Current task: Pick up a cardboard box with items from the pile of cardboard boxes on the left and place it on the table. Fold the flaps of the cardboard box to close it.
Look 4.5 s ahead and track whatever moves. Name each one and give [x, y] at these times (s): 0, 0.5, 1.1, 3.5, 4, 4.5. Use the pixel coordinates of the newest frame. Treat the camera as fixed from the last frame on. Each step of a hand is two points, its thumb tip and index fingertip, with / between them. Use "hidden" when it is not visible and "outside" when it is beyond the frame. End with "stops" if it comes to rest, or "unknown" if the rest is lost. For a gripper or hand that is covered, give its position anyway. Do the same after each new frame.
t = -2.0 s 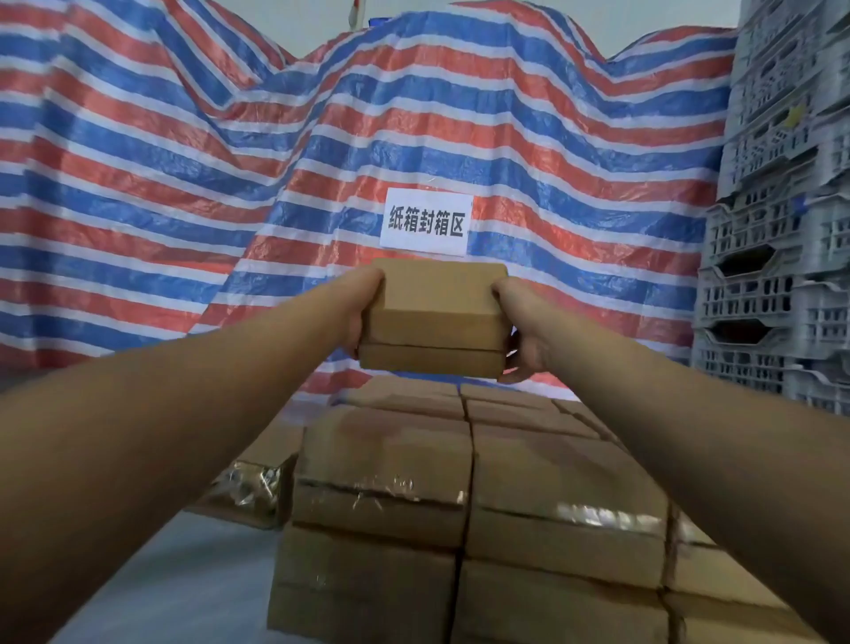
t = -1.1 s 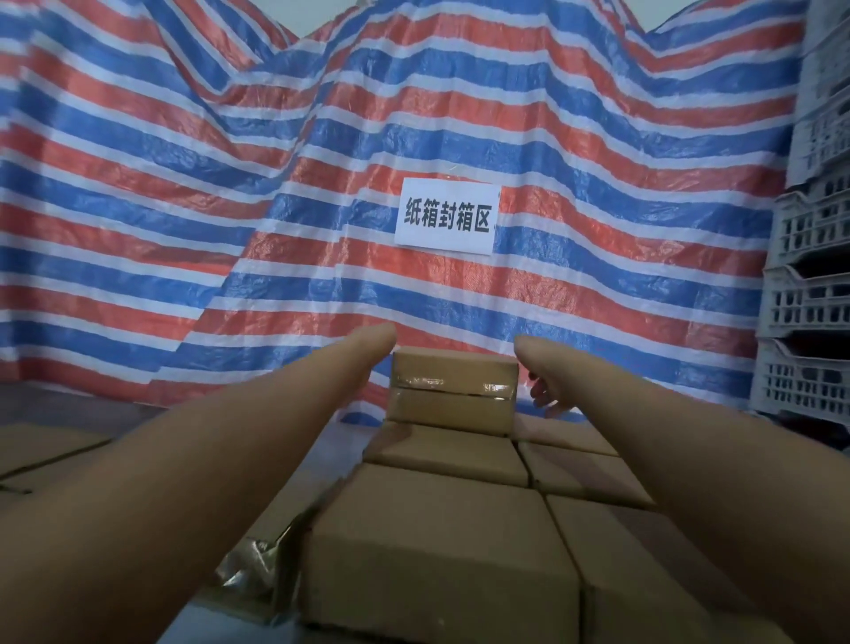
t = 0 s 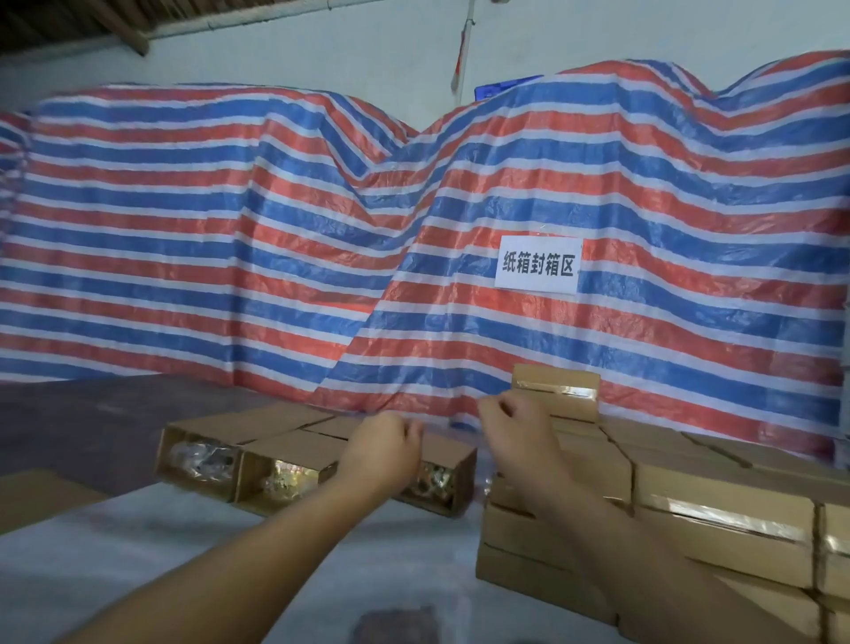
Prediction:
cardboard box with bagged items: [290, 473] [308, 479] [302, 483] outside outside outside
left hand: [420, 420]/[420, 452] [300, 460]/[306, 427] [302, 463]/[317, 445] [618, 574]/[678, 635] unknown
right hand: [481, 396]/[479, 422] [336, 473]/[359, 442] [330, 461]/[336, 450] outside unknown

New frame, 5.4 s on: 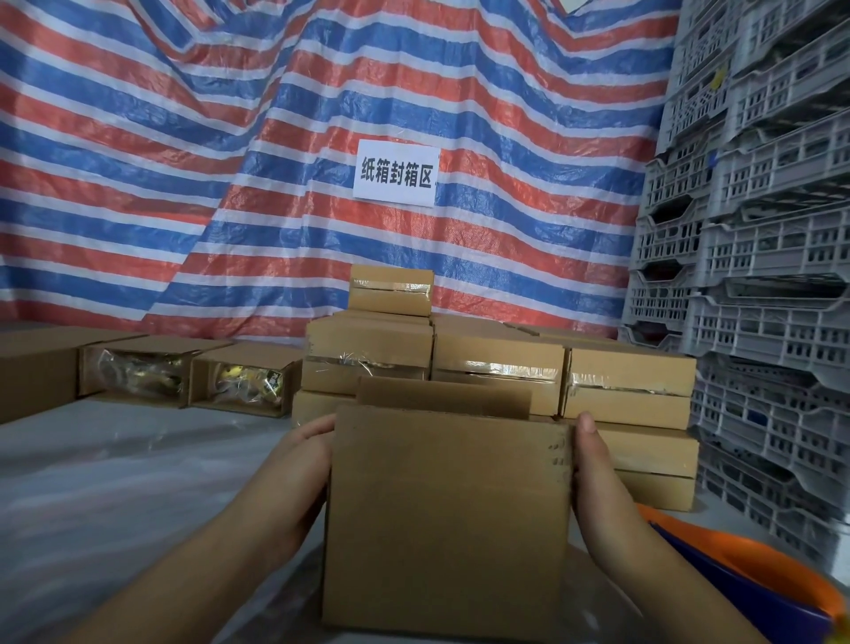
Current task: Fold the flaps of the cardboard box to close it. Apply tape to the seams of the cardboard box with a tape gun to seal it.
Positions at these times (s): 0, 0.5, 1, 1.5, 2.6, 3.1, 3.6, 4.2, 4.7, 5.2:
cardboard box with bagged items: [449, 511] [447, 508] [443, 507] [442, 515] [448, 541] [454, 536] [451, 551] [440, 522] stops
orange and blue tape gun: [744, 578] [744, 578] [744, 578] [744, 578] [744, 578] [744, 578] [709, 553] [487, 318] [447, 356] [452, 360]
left hand: [365, 443]/[389, 434] [355, 414]/[375, 405] [369, 390]/[384, 431] [384, 422]/[382, 382] [522, 471]/[500, 376] [517, 514]/[506, 416] [530, 489]/[498, 424] [380, 339]/[427, 389] [378, 287]/[419, 351] [394, 346]/[408, 348]
right hand: [570, 410]/[514, 429] [555, 410]/[510, 462] [569, 417]/[491, 442] [500, 441]/[521, 398] [503, 444]/[492, 439] [613, 433]/[656, 474] [636, 512]/[683, 539] [499, 258]/[482, 317] [465, 300]/[470, 355] [457, 301]/[463, 343]

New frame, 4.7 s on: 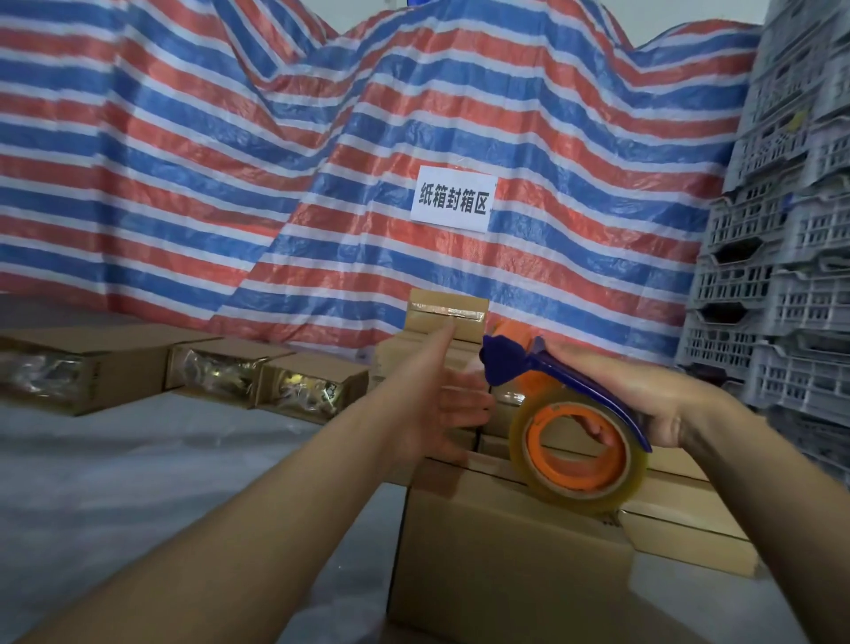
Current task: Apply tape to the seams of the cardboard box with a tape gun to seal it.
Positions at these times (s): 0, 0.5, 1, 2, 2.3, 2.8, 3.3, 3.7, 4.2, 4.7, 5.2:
cardboard box with bagged items: [511, 551] [511, 551] [511, 551] [511, 551] [511, 551] [512, 560] [514, 556] [514, 559] [523, 555] [526, 565] [533, 573]
orange and blue tape gun: [568, 422] [569, 425] [591, 443] [554, 447] [547, 447] [547, 451] [549, 448] [552, 448] [607, 453] [702, 499] [808, 516]
left hand: [460, 327]/[491, 388] [469, 381]/[482, 385] [447, 405]/[441, 401] [396, 448]/[400, 451] [401, 449]/[401, 457] [420, 459]/[411, 489] [410, 438]/[413, 460] [440, 433]/[427, 460] [445, 438]/[432, 458] [492, 413]/[476, 416] [565, 531]/[531, 456]
right hand: [544, 347]/[537, 395] [536, 348]/[531, 382] [543, 374]/[548, 407] [484, 399]/[506, 426] [474, 404]/[497, 426] [474, 404]/[492, 426] [473, 405]/[494, 428] [475, 400]/[496, 424] [525, 407]/[552, 430] [591, 437]/[615, 460] [687, 450]/[717, 484]

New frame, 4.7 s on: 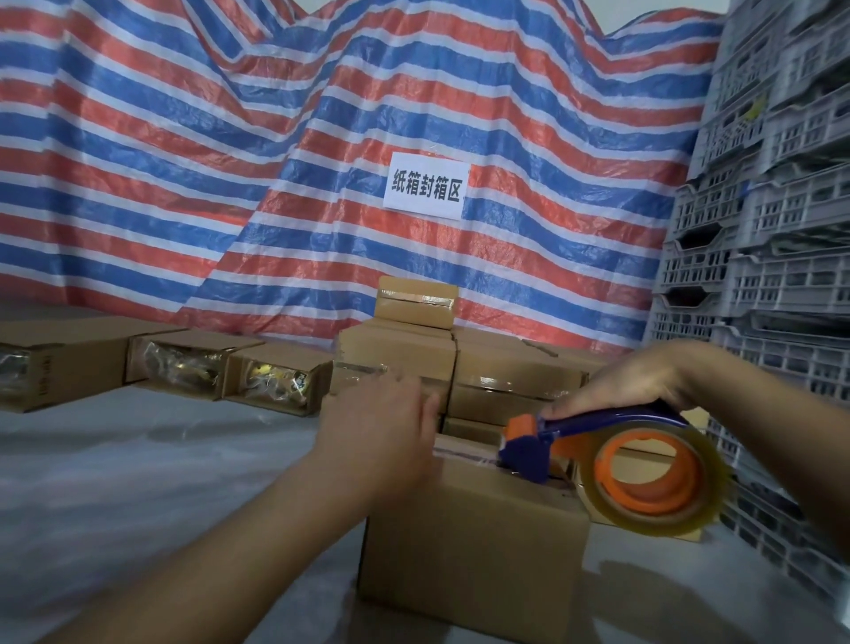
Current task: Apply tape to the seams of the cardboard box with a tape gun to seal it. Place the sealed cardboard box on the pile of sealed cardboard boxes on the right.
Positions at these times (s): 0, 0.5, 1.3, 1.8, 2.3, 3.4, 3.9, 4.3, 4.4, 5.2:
cardboard box with bagged items: [474, 538] [483, 545] [465, 532] [466, 535] [465, 535] [474, 528] [546, 297] [523, 274] [519, 284] [493, 313]
orange and blue tape gun: [624, 465] [714, 476] [777, 513] [659, 531] [681, 579] stops
left hand: [444, 394]/[431, 398] [511, 504]/[485, 434] [600, 536]/[575, 455] [600, 534]/[582, 462] [602, 535]/[581, 460] [417, 480]/[408, 444] [486, 224]/[477, 258] [494, 248]/[494, 253] [495, 263]/[495, 267] [472, 282]/[458, 280]
right hand: [541, 415]/[565, 436] [626, 422]/[659, 455] [666, 447]/[714, 492] [609, 506]/[676, 524] [651, 445]/[615, 468] [526, 498]/[545, 464] [610, 262]/[587, 282] [551, 244]/[547, 267] [542, 258]/[538, 280] [517, 294]/[513, 311]

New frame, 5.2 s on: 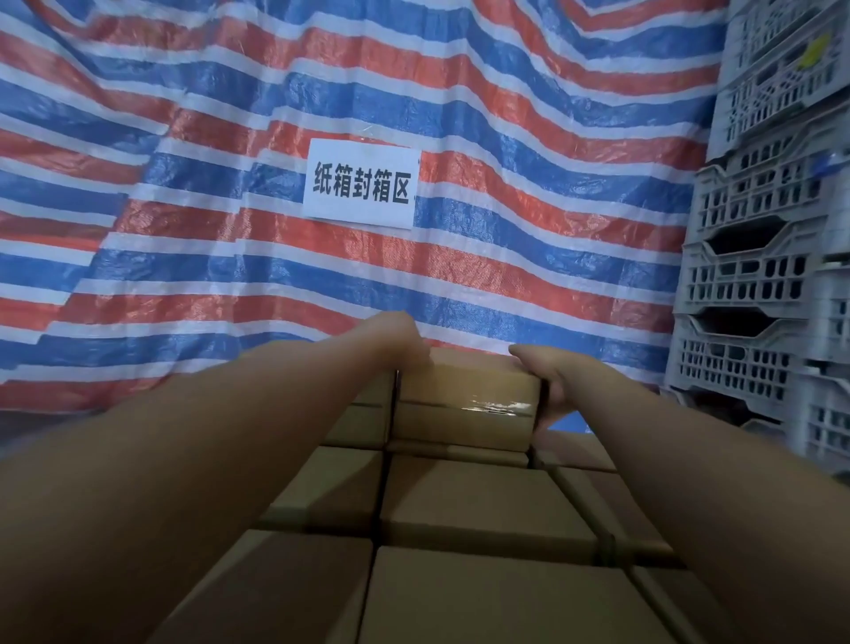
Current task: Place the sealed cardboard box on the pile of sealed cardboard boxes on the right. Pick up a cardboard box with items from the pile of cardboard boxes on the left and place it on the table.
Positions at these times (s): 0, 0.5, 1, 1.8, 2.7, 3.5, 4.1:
left hand: [424, 346]/[401, 340] [270, 303]/[252, 338] unknown
right hand: [504, 356]/[500, 385] [571, 342]/[599, 338] unknown

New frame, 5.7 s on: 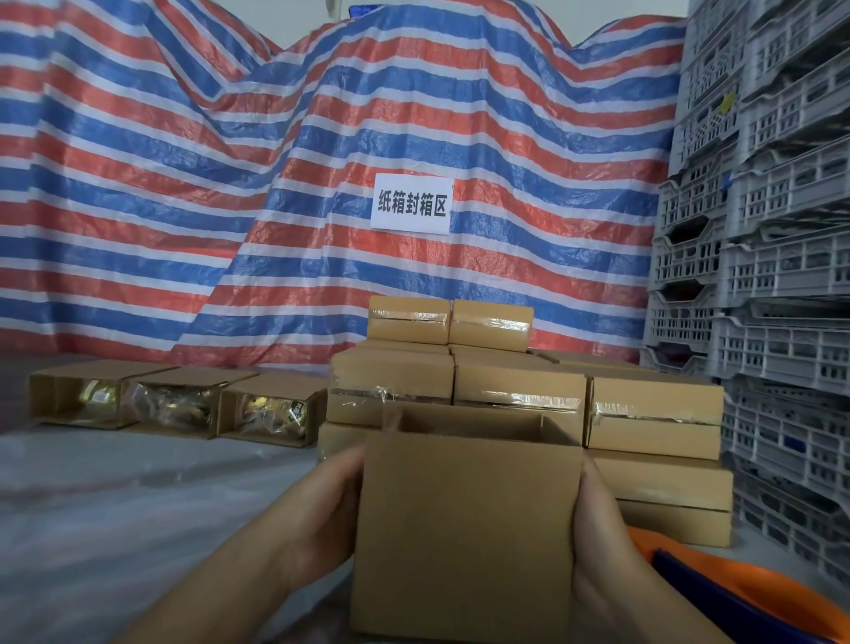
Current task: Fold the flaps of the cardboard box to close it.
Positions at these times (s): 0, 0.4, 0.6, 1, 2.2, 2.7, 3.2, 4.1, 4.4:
cardboard box with bagged items: [467, 528] [465, 533] [463, 532] [460, 533] [443, 524] [443, 543] [441, 535] [443, 559] [443, 559]
left hand: [401, 448]/[429, 460] [388, 469]/[404, 448] [354, 431]/[377, 450] [371, 439]/[404, 453] [390, 433]/[405, 441] [396, 475]/[377, 414] [401, 465]/[404, 406] [490, 505]/[487, 435] [486, 513]/[489, 444]

